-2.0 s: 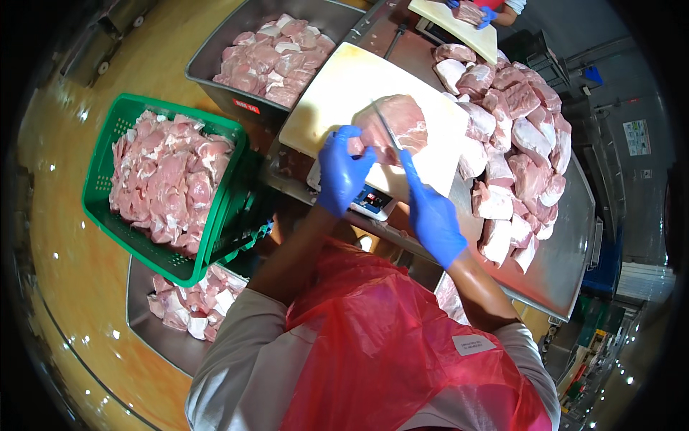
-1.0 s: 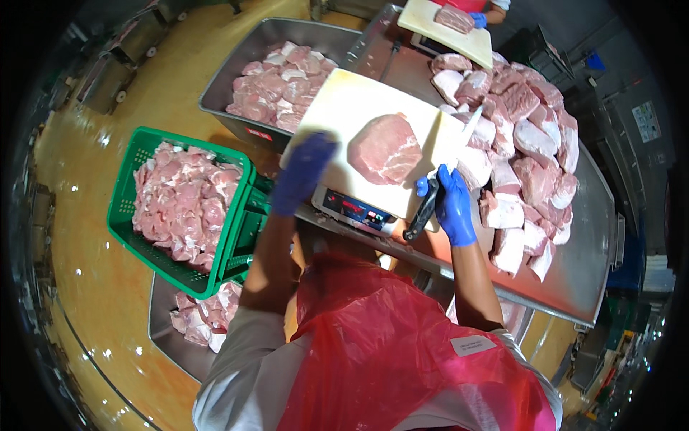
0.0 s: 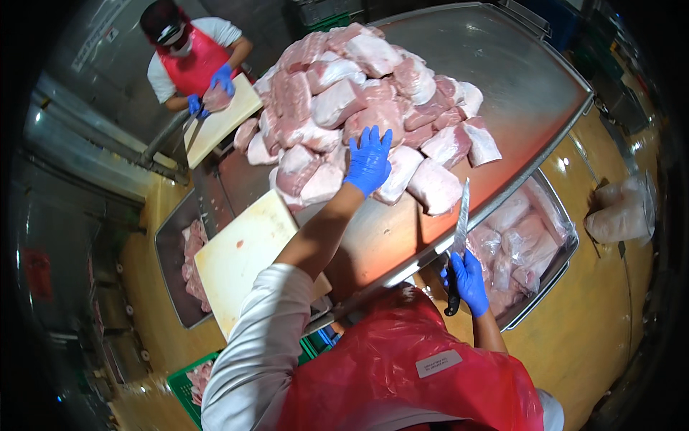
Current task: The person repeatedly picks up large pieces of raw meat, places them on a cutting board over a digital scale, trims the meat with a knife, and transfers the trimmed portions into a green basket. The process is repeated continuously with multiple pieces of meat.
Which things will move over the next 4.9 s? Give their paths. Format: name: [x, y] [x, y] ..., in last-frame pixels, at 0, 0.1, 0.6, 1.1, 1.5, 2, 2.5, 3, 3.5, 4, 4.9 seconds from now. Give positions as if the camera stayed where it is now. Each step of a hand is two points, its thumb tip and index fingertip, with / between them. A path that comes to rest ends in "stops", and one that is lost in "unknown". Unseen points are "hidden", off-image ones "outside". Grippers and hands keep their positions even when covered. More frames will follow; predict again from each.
black-handled knife: [460, 244] [469, 249] [472, 226] [388, 222] [289, 251] [247, 295] [307, 301] [318, 285] [260, 303] [341, 275] [251, 305]
thick fat-backed piece of pork: [374, 125] [370, 126] [348, 148] [245, 282] [244, 283] [244, 283] [244, 283] [244, 283] [244, 283] [244, 283] [255, 277]
thin pork strip: hidden hidden hidden hidden hidden [252, 303] [247, 305] [254, 314] [266, 324] hidden hidden
left hand: [384, 161]/[388, 132] [375, 142]/[386, 122] [332, 138]/[329, 133] [274, 293]/[260, 273] [237, 340]/[229, 333] [258, 303]/[250, 302] [249, 305]/[244, 308] [255, 315]/[254, 320] [271, 323]/[265, 325] [224, 399]/[218, 398] [256, 309]/[248, 308]
right hand: [451, 256]/[449, 262] [462, 257]/[457, 264] [468, 233]/[463, 240] [386, 233]/[388, 236] [302, 261]/[289, 250] [270, 306]/[266, 297] [330, 311]/[320, 300] [342, 291]/[336, 284] [286, 306]/[278, 300] [358, 287]/[356, 279] [283, 316]/[247, 297]

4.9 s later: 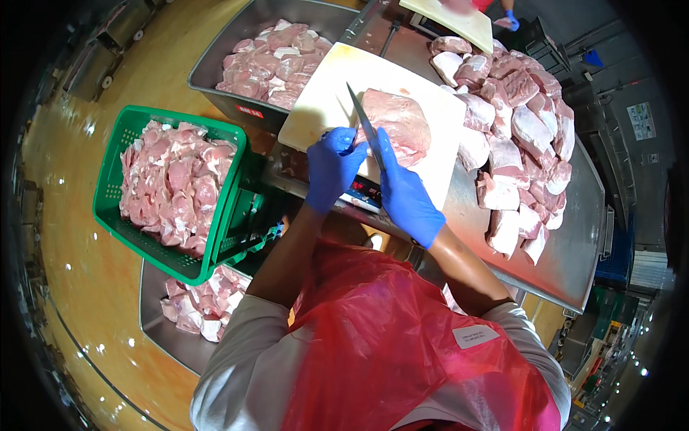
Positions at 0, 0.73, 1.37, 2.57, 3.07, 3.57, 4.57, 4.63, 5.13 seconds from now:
black-handled knife: [372, 140] [395, 187] [429, 211] [372, 127] [394, 160] [416, 201] [383, 133] [376, 118] [399, 174]
thick fat-backed piece of pork: [395, 127] [396, 127] [396, 127] [396, 127] [396, 127] [396, 127] [408, 118] [406, 118] [407, 125]
small pork trimming: [357, 140] [343, 142] hidden hidden hidden hidden hidden hidden hidden
small pork trimming: hidden hidden hidden [360, 138] [361, 141] [274, 122] hidden hidden hidden
left hand: [363, 147]/[354, 137] [342, 143]/[333, 136] [195, 165]/[188, 161] [366, 150]/[364, 143] [364, 141]/[357, 138] [275, 128]/[268, 124] [397, 103]/[406, 93] [397, 110]/[408, 98] [397, 118]/[407, 106]
right hand: [384, 181]/[385, 132] [422, 234]/[407, 188] [440, 243]/[438, 206] [390, 178]/[383, 127] [420, 212]/[406, 162] [443, 243]/[425, 201] [409, 192]/[400, 143] [395, 172]/[387, 126] [415, 216]/[407, 170]

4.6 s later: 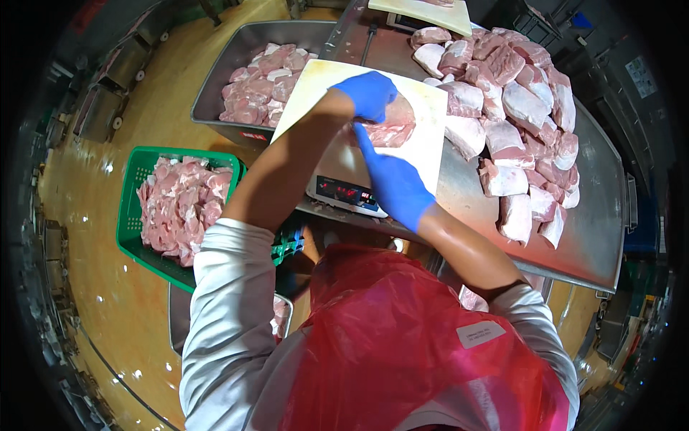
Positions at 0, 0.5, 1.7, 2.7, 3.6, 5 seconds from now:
black-handled knife: [353, 125] [385, 175] [412, 194] [475, 130] [466, 123] [348, 138]
thick fat-backed piece of pork: [385, 119] [387, 126] [368, 118] stops
left hand: [375, 113]/[385, 99] [379, 120]/[388, 107] [323, 150]/[316, 145] [257, 64]/[256, 51] [294, 136]/[290, 136] [351, 151]/[342, 154]
right hand: [381, 174]/[364, 131] [408, 215]/[391, 170] [441, 234]/[418, 193] [463, 129]/[461, 130] [453, 119]/[446, 125] [362, 154]/[366, 149]

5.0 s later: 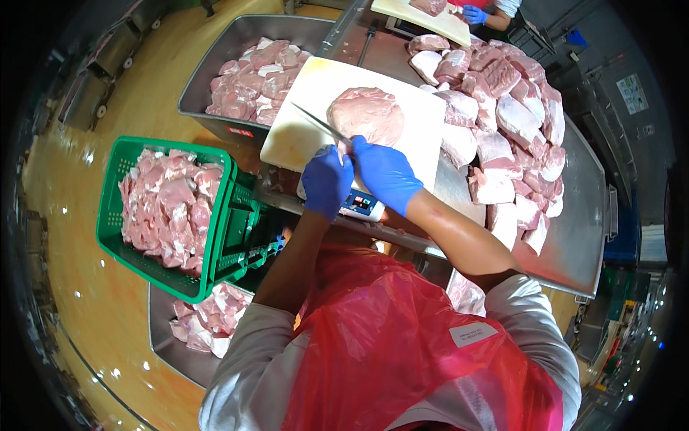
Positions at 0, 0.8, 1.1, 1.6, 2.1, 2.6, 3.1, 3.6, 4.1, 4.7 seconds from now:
black-handled knife: [346, 141] [448, 151] [449, 154] [401, 185] [394, 168] [428, 172] [391, 175] [430, 183] [371, 142] [358, 150]
thick fat-backed piece of pork: [366, 117] [366, 117] [395, 110] [383, 119] [375, 122] stops
small pork trimming: hidden hidden hidden hidden hidden hidden [326, 157] [189, 186] hidden hidden
left hand: [347, 154]/[337, 157] [300, 121]/[278, 110] [378, 134]/[395, 122] [350, 113]/[357, 105] [370, 123]/[374, 118] [354, 147]/[347, 139] [324, 160]/[316, 147] [207, 174]/[202, 172] [350, 143]/[351, 135] [339, 136]/[334, 133]
right hand: [359, 157]/[363, 153] [444, 156]/[442, 158] [444, 164]/[443, 166] [414, 204]/[414, 193] [403, 177]/[401, 169] [433, 187]/[438, 185] [401, 188]/[402, 182] [435, 189]/[436, 186] [377, 155]/[380, 157] [369, 164]/[372, 161]

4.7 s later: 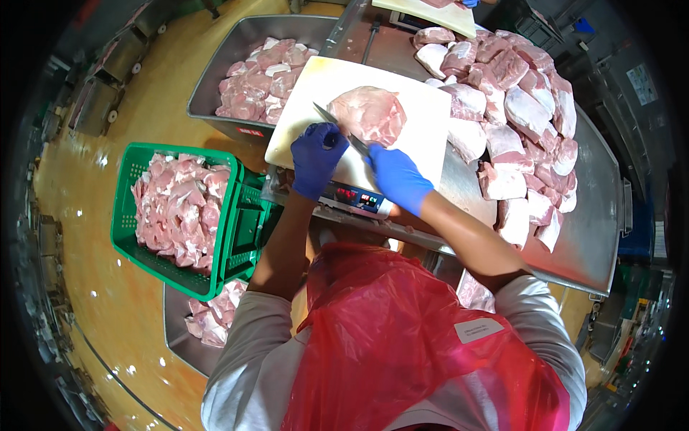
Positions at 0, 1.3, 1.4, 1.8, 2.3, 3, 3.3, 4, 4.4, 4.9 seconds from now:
black-handled knife: [362, 149] [366, 146] [349, 134] [403, 203] [354, 152] [434, 167] [438, 156] [357, 142] [417, 195] [435, 179]
thick fat-backed piece of pork: [368, 116] [368, 116] [368, 116] [368, 116] [368, 116] [368, 116] [380, 126] stops
long pork trimming: hidden [347, 158] [342, 164] [319, 152] [331, 159] hidden hidden hidden hidden hidden
left hand: [342, 136]/[336, 133] [346, 169]/[342, 171] [342, 174]/[338, 175] [300, 146]/[300, 142] [337, 161]/[332, 153] [226, 179]/[210, 165] [381, 154]/[363, 128] [343, 149]/[339, 152] [310, 133]/[307, 136] [383, 168]/[379, 161]
right hand: [373, 163]/[376, 159] [373, 173]/[380, 165] [359, 158]/[362, 149] [416, 220]/[417, 211] [373, 173]/[372, 161] [435, 181]/[438, 179] [441, 171]/[445, 168] [370, 163]/[373, 156] [423, 207]/[423, 198] [439, 195]/[444, 188]

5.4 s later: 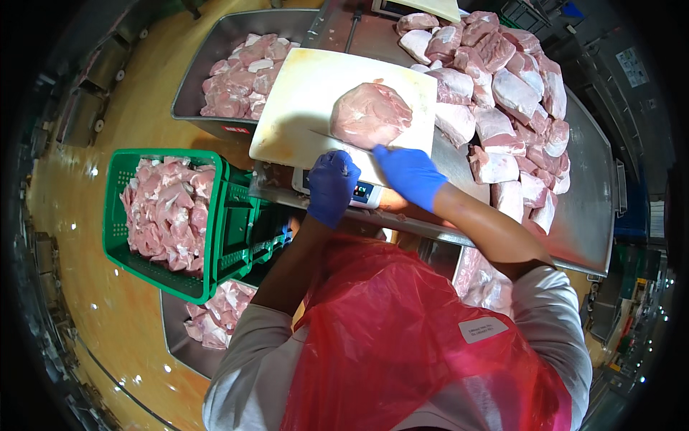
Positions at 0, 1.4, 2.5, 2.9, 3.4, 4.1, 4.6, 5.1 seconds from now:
black-handled knife: [368, 150] [465, 154] [496, 280] [508, 251] [500, 185] [403, 97] [417, 172] [379, 176]
broad marbled piece of pork: [495, 127] [495, 127] [480, 122] [476, 109] [353, 115] [358, 115] [356, 124] [360, 122]
left hand: [351, 161]/[348, 163] [404, 125]/[379, 89] [482, 130]/[501, 131] [464, 95]/[463, 76] [278, 100]/[281, 94] [351, 115]/[334, 90] [337, 155]/[330, 142] [343, 166]/[338, 158]
right hand: [389, 163]/[387, 156] [460, 167]/[459, 170] [492, 280]/[487, 283] [503, 254]/[498, 258] [494, 193]/[491, 196] [401, 97]/[401, 102] [418, 188]/[419, 183] [393, 193]/[393, 179]

